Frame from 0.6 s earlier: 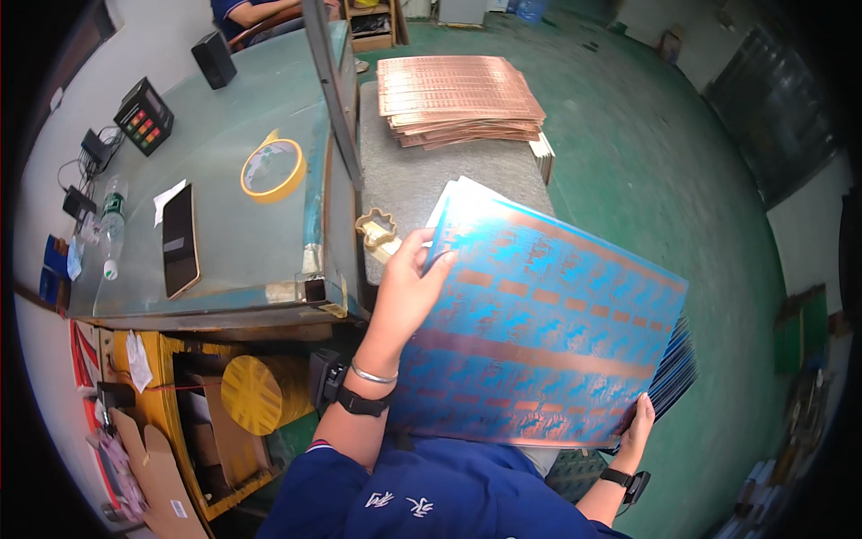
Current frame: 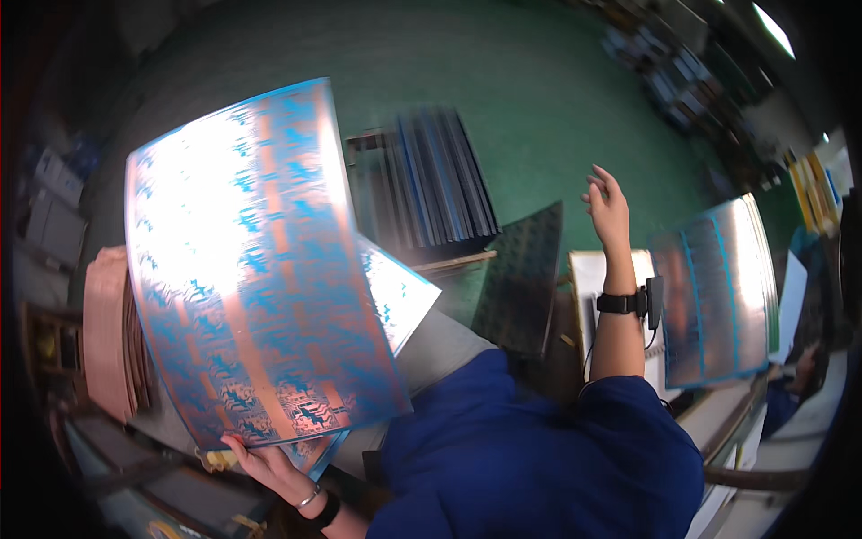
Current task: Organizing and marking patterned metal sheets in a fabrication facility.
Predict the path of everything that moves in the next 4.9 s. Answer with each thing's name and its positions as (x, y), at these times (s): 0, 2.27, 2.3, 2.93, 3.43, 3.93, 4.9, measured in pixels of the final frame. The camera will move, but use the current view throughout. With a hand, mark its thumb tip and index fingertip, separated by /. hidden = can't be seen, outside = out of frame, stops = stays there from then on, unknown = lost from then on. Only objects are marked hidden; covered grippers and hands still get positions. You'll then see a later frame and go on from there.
blue patterned copper sheet: (253, 267) (300, 323) stops
black pen: hidden (324, 367) (324, 380) (338, 415) stops
left hand: (222, 437)/(222, 419) (337, 458)/(354, 456) (335, 457)/(349, 453) (345, 460)/(341, 458) stops
right hand: (596, 183)/(598, 167) (315, 378)/(316, 386) (315, 395)/(313, 398) (324, 435)/(323, 426) stops

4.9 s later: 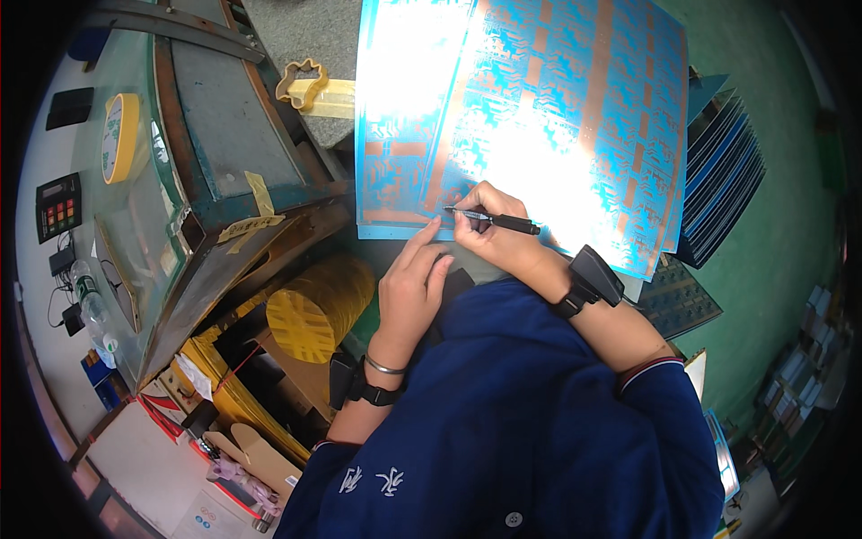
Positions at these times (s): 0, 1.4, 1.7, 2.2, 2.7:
black pen: (496, 220) (511, 205) (541, 255) (560, 304) (570, 299)
right hand: (456, 217)/(469, 209) (467, 208)/(475, 204) (497, 266)/(503, 261) (521, 312)/(524, 301) (532, 310)/(534, 302)

